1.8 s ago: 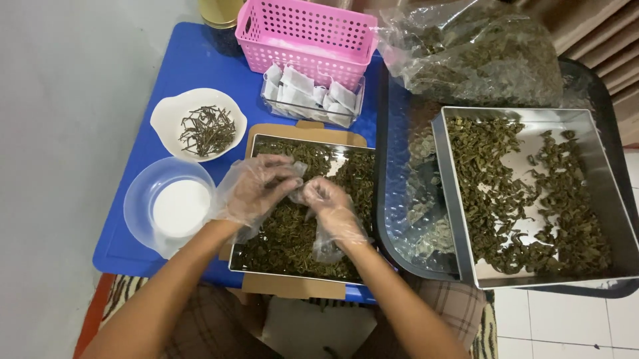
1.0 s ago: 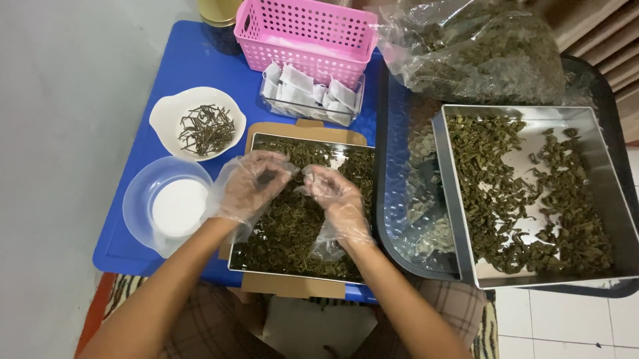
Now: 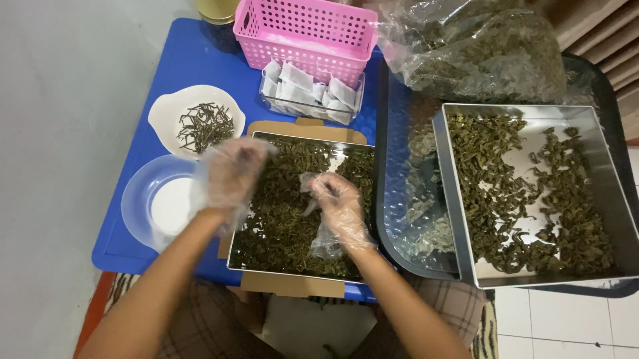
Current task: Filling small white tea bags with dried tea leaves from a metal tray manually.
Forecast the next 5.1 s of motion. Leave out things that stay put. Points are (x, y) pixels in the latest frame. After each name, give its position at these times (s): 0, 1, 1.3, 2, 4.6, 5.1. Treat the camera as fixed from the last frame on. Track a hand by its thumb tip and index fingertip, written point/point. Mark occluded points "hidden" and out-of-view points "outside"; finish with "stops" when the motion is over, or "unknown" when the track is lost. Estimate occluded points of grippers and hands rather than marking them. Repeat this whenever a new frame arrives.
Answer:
left hand: (264, 151)/(265, 152) (303, 179)/(296, 180) (287, 171)/(283, 163) (301, 186)/(296, 190) (297, 192)/(291, 196) (286, 187)/(293, 192)
right hand: (312, 180)/(310, 185) (301, 189)/(304, 187) (308, 182)/(310, 181) (316, 177)/(316, 181) (307, 184)/(307, 177) (292, 203)/(301, 204)

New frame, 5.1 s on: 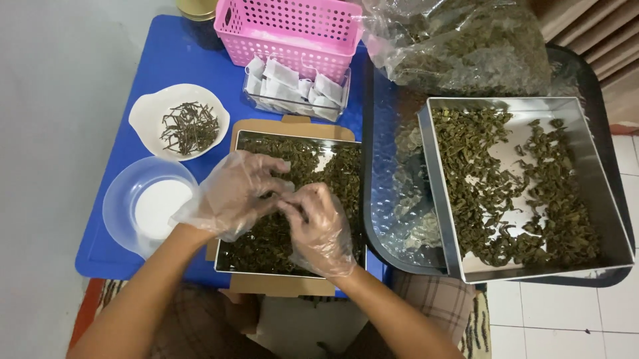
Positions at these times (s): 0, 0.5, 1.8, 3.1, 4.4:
left hand: (272, 186)/(279, 191) (264, 175)/(268, 166) (282, 185)/(280, 192) (306, 211)/(306, 211) (281, 194)/(286, 187)
right hand: (279, 202)/(288, 203) (321, 204)/(303, 185) (315, 215)/(315, 216) (307, 223)/(311, 224) (333, 216)/(331, 206)

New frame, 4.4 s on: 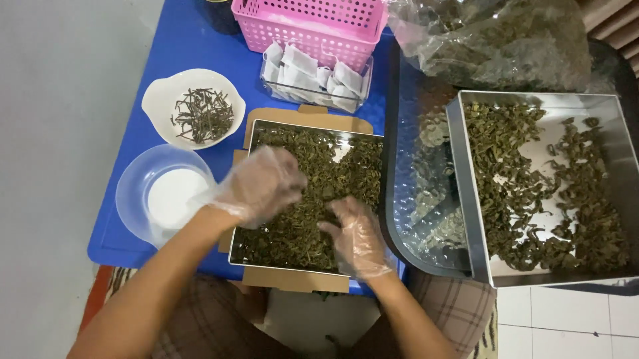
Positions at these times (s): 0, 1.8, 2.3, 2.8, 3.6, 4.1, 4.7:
left hand: (296, 190)/(301, 183) (312, 191)/(301, 193) (312, 189)/(318, 193) (298, 161)/(291, 173) (294, 174)/(295, 177) stops
right hand: (350, 216)/(348, 204) (319, 211)/(320, 211) (319, 209)/(322, 206) (340, 225)/(346, 187) (316, 204)/(323, 205) (340, 194)/(335, 189) (314, 240)/(318, 239)

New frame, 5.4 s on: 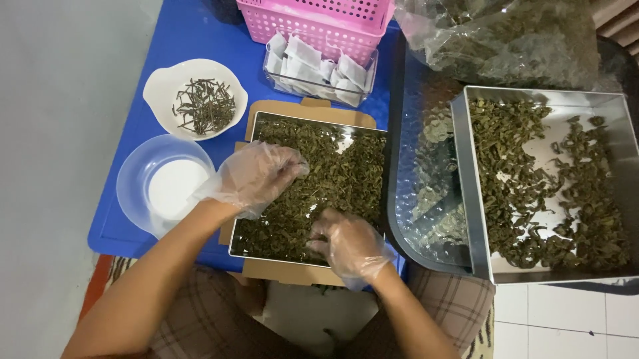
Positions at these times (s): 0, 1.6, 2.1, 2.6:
left hand: (297, 170)/(292, 175) (297, 169)/(289, 174) (300, 164)/(296, 173) (314, 183)/(313, 190)
right hand: (324, 245)/(319, 238) (347, 216)/(331, 184) (326, 188)/(322, 189) (319, 194)/(317, 193)

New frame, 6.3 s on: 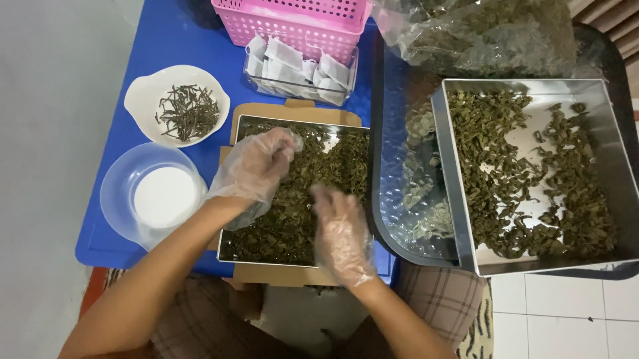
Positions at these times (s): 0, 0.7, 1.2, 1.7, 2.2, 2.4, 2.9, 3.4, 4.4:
dried tea leaf with stem: hidden hidden hidden hidden (323, 198) (317, 198) (311, 197) stops
left hand: (286, 156)/(299, 153) (271, 173)/(269, 174) (279, 184)/(283, 177) (287, 177)/(279, 175) (289, 189)/(285, 188) (291, 186)/(289, 196) (299, 194)/(298, 196) (299, 191)/(303, 196) (307, 198)/(303, 206)
right hand: (319, 204)/(315, 185) (345, 194)/(330, 185) (361, 195)/(346, 186) (333, 199)/(345, 196) (328, 201)/(333, 196) (318, 205)/(319, 208) (314, 207)/(310, 199) (306, 211)/(309, 201) (311, 200)/(316, 190)

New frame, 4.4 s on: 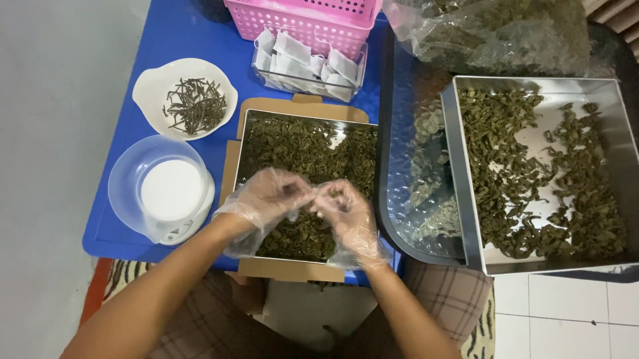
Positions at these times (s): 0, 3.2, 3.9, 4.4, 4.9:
small dried tea leaf piece: hidden hidden (302, 176) (314, 193) (315, 192)
left hand: (312, 196)/(308, 204) (278, 177)/(281, 179) (291, 174)/(290, 187) (301, 184)/(298, 190) (308, 189)/(299, 194)
right hand: (316, 198)/(321, 187) (334, 190)/(323, 194) (319, 195)/(315, 180) (317, 194)/(318, 192) (312, 198)/(316, 193)

